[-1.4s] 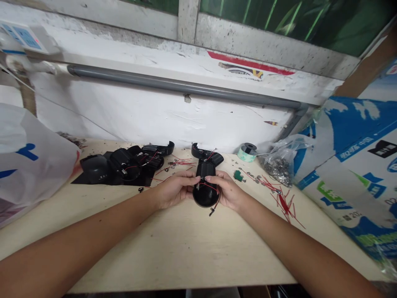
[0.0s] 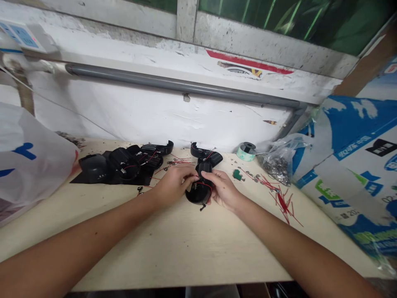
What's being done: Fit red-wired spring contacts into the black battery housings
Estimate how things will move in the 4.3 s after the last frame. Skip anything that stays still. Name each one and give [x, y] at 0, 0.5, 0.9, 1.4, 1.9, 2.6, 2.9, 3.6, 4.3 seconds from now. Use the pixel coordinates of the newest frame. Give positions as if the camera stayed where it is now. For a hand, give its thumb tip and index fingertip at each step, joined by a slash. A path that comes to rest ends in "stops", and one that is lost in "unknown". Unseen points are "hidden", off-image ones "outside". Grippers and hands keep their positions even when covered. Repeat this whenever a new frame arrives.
black battery housing: [201, 185] [200, 187] [199, 189] [204, 184] [204, 185] [205, 186] [206, 186] [206, 189] [208, 191]
red-wired spring contact: [208, 189] [207, 191] [206, 193] [214, 189] [214, 190] [216, 190] [216, 191] [217, 193] [219, 194]
left hand: [197, 176]/[199, 182] [198, 178]/[202, 187] [198, 181]/[201, 190] [200, 174]/[196, 173] [201, 177]/[196, 181] [203, 181]/[204, 180] [202, 181]/[204, 180] [203, 183]/[204, 181] [204, 184]/[206, 181]
right hand: [201, 172]/[200, 177] [200, 175]/[201, 181] [199, 177]/[202, 180] [206, 173]/[199, 173] [203, 180]/[200, 176] [204, 180]/[200, 176] [204, 180]/[199, 177] stops

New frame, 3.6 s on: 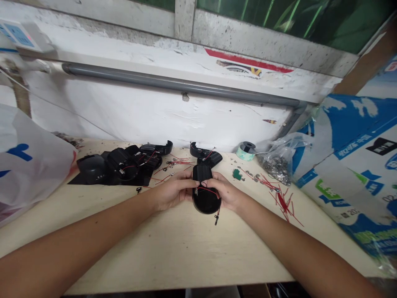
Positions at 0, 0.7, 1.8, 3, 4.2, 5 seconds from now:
red-wired spring contact: [216, 193] [218, 194] [219, 191] [208, 192] [205, 195] [216, 190]
left hand: [202, 183]/[203, 181] [204, 184]/[205, 181] [200, 179]/[202, 178] [200, 180]/[198, 188] [199, 183]/[197, 191] [201, 177]/[201, 176]
right hand: [202, 184]/[200, 180] [203, 184]/[200, 182] [206, 180]/[198, 175] [204, 177]/[200, 179] [202, 178]/[203, 179] [208, 174]/[198, 175]

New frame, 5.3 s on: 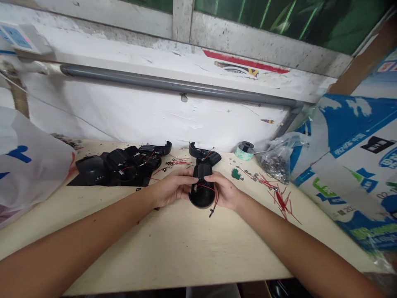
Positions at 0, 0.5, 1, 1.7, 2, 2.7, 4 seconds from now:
black battery housing: [203, 186] [204, 189] [204, 191] [207, 193] [207, 190] [205, 180] [213, 176]
red-wired spring contact: [213, 190] [215, 193] [215, 195] [218, 197] [217, 194] [206, 190] hidden
left hand: [200, 180]/[200, 180] [200, 183]/[203, 179] [202, 185]/[203, 180] [206, 187]/[205, 181] [205, 184]/[204, 178] [206, 199]/[201, 188] [189, 176]/[190, 178]
right hand: [205, 178]/[196, 173] [202, 184]/[196, 178] [202, 185]/[198, 181] [204, 189]/[201, 182] [204, 185]/[200, 179] [205, 171]/[207, 172] [215, 169]/[216, 167]

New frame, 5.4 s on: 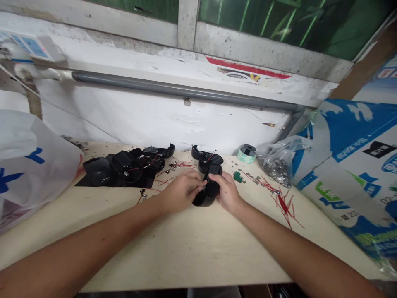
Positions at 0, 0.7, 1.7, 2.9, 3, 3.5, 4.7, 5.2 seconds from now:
black battery housing: [208, 187] [211, 180] [211, 181] [210, 185] [210, 185] [208, 182] [201, 195] [201, 193]
left hand: [205, 187]/[207, 194] [200, 187]/[210, 183] [206, 191]/[216, 184] [209, 199]/[215, 174] [209, 199]/[215, 175] [191, 172]/[197, 165] [184, 175]/[182, 181] [185, 168]/[184, 170]
right hand: [209, 174]/[212, 178] [210, 170]/[210, 172] [212, 170]/[213, 171] [214, 171]/[216, 173] [214, 172]/[217, 173] [212, 172]/[212, 170] [202, 183]/[208, 189] [201, 182]/[213, 193]

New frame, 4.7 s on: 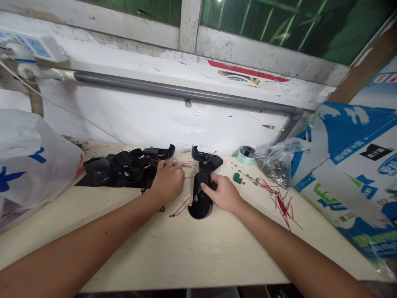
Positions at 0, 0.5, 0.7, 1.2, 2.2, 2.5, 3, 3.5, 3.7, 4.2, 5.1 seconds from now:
short red wire: [187, 166] [188, 167] [194, 170] [199, 171] [199, 173] [201, 170] [200, 176] stops
left hand: [184, 175]/[182, 182] [185, 168]/[185, 171] [192, 170]/[194, 167] [194, 169]/[191, 156] [198, 170]/[202, 175] [196, 173]/[204, 166] [198, 176]/[200, 179] stops
right hand: [202, 184]/[208, 190] [201, 183]/[213, 194] [204, 179]/[209, 182] [208, 174]/[202, 174] [201, 180]/[197, 176] [206, 177]/[203, 170] [202, 180]/[200, 181] [204, 179]/[201, 180] [204, 180]/[200, 180] stops

